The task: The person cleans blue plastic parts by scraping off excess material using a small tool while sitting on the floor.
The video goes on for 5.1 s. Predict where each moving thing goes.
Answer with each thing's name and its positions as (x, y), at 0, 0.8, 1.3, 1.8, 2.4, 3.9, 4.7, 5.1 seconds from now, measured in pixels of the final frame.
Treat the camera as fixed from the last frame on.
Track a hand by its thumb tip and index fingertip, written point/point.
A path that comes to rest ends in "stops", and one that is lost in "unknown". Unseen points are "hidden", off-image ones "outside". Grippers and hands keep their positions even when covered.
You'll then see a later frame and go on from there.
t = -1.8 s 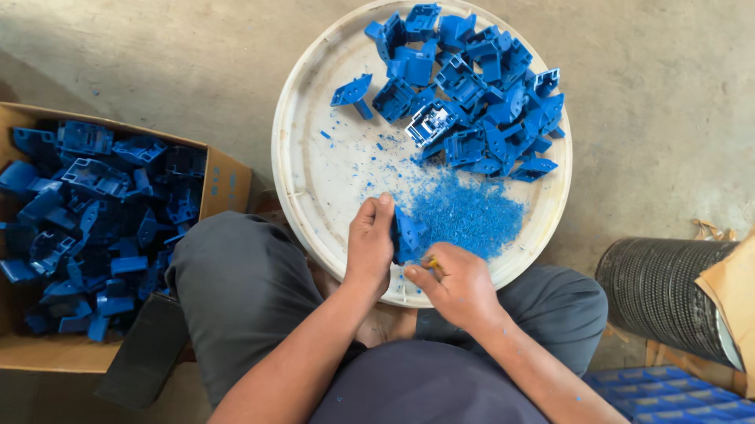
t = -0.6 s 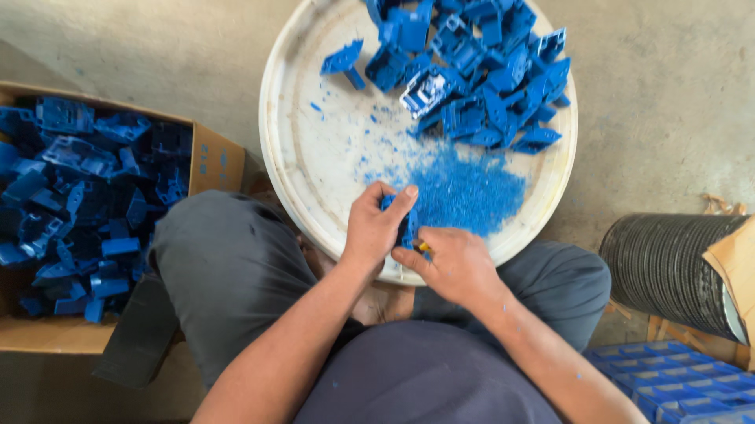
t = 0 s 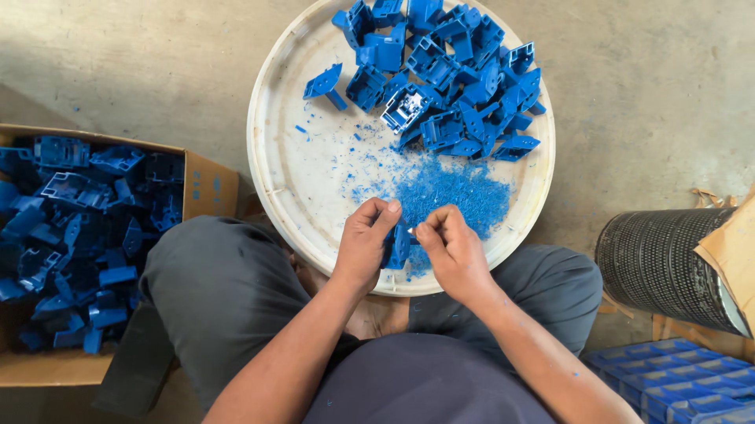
blue plastic housing part: (399, 245) (401, 248) (395, 239) (402, 235) (396, 232) (409, 249) (423, 233) (402, 218)
yellow utility knife: (416, 233) (416, 235) (426, 244) (437, 253) (424, 246) (447, 242) (462, 277) (442, 278)
left hand: (396, 205)/(395, 220) (406, 209)/(402, 225) (393, 201)/(391, 218) (396, 207)/(398, 210) (377, 198)/(394, 209) (395, 218)/(401, 222) (408, 208)/(419, 218) (400, 196)/(392, 199)
right hand: (423, 227)/(430, 229) (420, 232)/(430, 236) (409, 267)/(421, 268) (407, 260)/(421, 224) (394, 260)/(418, 244) (432, 246)/(424, 241) (457, 249)/(443, 234) (441, 287)/(421, 270)

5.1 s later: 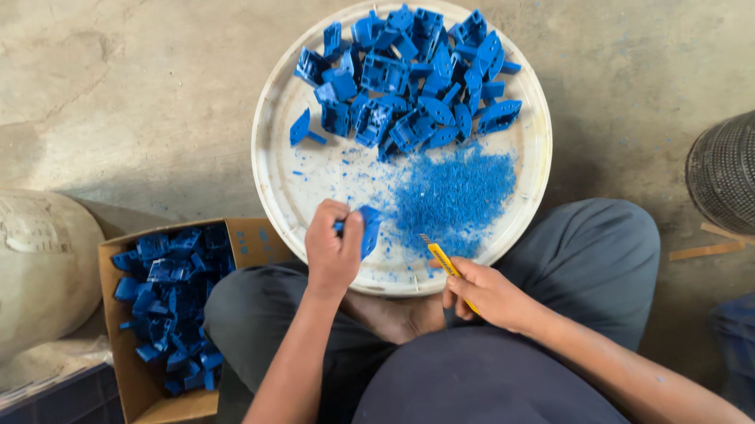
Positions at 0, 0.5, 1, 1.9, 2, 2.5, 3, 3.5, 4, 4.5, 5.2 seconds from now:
blue plastic housing part: (363, 231) (353, 224) (351, 223) (354, 224) (353, 225) (355, 225) (350, 212) (352, 220) (357, 223) stops
yellow utility knife: (451, 270) (389, 246) (378, 258) (375, 252) (376, 250) (381, 256) (385, 237) (391, 238) (389, 251) (392, 248) (395, 239)
left hand: (356, 212)/(348, 217) (349, 204)/(343, 207) (345, 204)/(338, 208) (346, 207)/(340, 209) (346, 207)/(339, 210) (347, 207)/(342, 208) (345, 200)/(337, 184) (347, 200)/(341, 210) stops
right hand: (448, 279)/(430, 266) (397, 260)/(387, 234) (384, 270)/(376, 260) (387, 269)/(375, 243) (389, 267)/(377, 240) (387, 270)/(380, 248) (392, 254)/(385, 228) (399, 253)/(389, 228) (394, 263)/(384, 243) (388, 257)/(371, 229) (394, 250)/(382, 226)

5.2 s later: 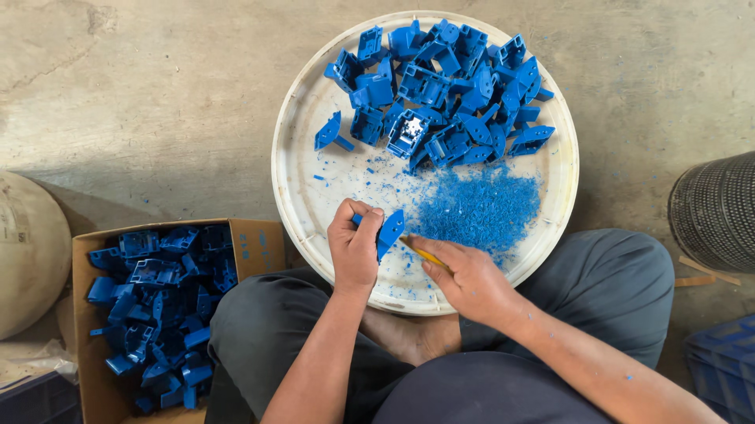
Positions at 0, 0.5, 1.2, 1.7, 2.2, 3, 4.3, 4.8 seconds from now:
yellow utility knife: (426, 254) (409, 253) (410, 243) (431, 277) (424, 253) (420, 261) (427, 252) (432, 257)
right hand: (425, 265)/(412, 239) (424, 277)/(403, 247) (425, 268)/(410, 239) (431, 268)/(412, 259) (435, 262)/(419, 242) (429, 274)/(414, 250) (434, 264)/(420, 240) (440, 273)/(434, 252)

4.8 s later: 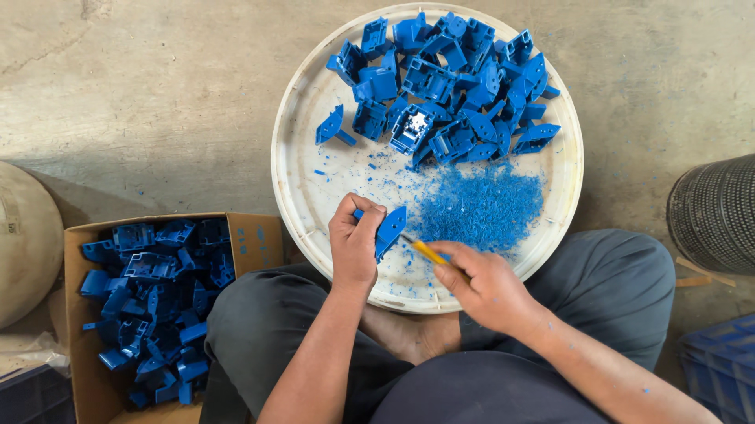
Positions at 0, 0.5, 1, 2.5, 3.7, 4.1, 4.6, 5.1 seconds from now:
blue plastic housing part: (388, 231) (408, 235) (397, 228) (402, 243) (398, 237) (401, 244) stops
yellow utility knife: (432, 254) (442, 229) (459, 228) (427, 253) (434, 245) (436, 253) stops
left hand: (380, 209)/(376, 216) (376, 206)/(406, 212) (430, 252)/(408, 215) (434, 267)/(420, 236) (432, 267)/(414, 223) (429, 274)/(418, 230) stops
right hand: (440, 271)/(434, 249) (434, 230)/(435, 246) (454, 241)/(446, 221) (437, 266)/(433, 245) (440, 259)/(438, 243) (438, 263)/(437, 248) stops

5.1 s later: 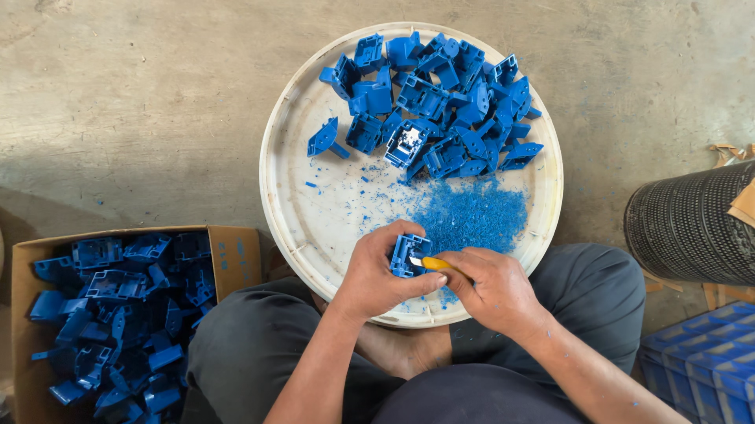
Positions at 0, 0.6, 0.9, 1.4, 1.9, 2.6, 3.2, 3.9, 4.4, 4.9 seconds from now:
left hand: (443, 282)/(425, 244) (437, 269)/(421, 236) (428, 272)/(421, 233) (425, 273)/(425, 238) (427, 269)/(420, 236) (442, 268)/(421, 236) (441, 271)/(418, 233) (437, 270)/(421, 235) (440, 267)/(421, 236) (444, 265)/(416, 229)
right hand: (442, 276)/(436, 260) (441, 263)/(437, 251) (448, 262)/(445, 258) (443, 263)/(443, 260) (436, 267)/(432, 251) (445, 255)/(441, 257) (443, 256)/(440, 265) (442, 268)/(436, 266) stops

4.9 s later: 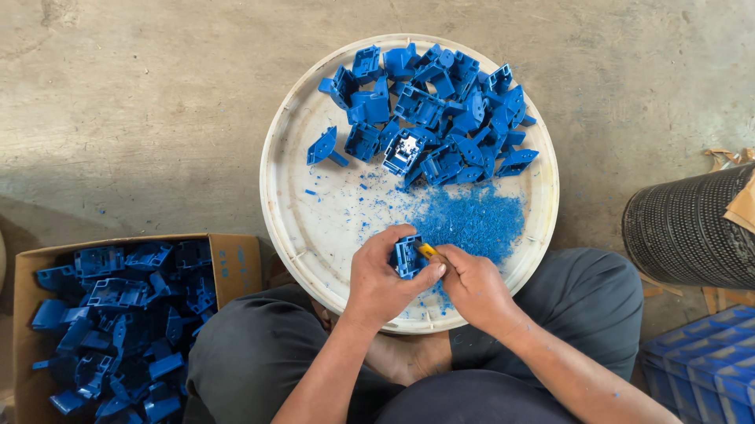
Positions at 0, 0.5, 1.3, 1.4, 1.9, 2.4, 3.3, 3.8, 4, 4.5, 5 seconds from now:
blue plastic housing part: (409, 256) (407, 258) (406, 257) (406, 259) (409, 263) (410, 266) (408, 261) (411, 269) (410, 270) (409, 259) (405, 276)
yellow utility knife: (429, 252) (434, 260) (427, 260) (427, 262) (430, 269) (436, 271) (431, 266) (429, 277) (432, 278) (439, 272) (491, 246)
left hand: (440, 267)/(412, 231) (437, 277)/(420, 240) (431, 274)/(416, 240) (428, 278)/(417, 242) (427, 288)/(422, 249) (426, 291)/(424, 250) (435, 286)/(422, 243) (431, 294)/(426, 255) (431, 298)/(427, 257) (443, 291)/(421, 244) (428, 289)/(396, 252)
right hand: (442, 267)/(432, 255) (441, 268)/(436, 249) (434, 268)/(430, 254) (435, 270)/(429, 263) (437, 274)/(430, 267) (436, 283)/(436, 260) (438, 274)/(433, 260) (434, 284)/(433, 275) (437, 285)/(435, 276) (446, 282)/(440, 275) (502, 252)/(479, 260)

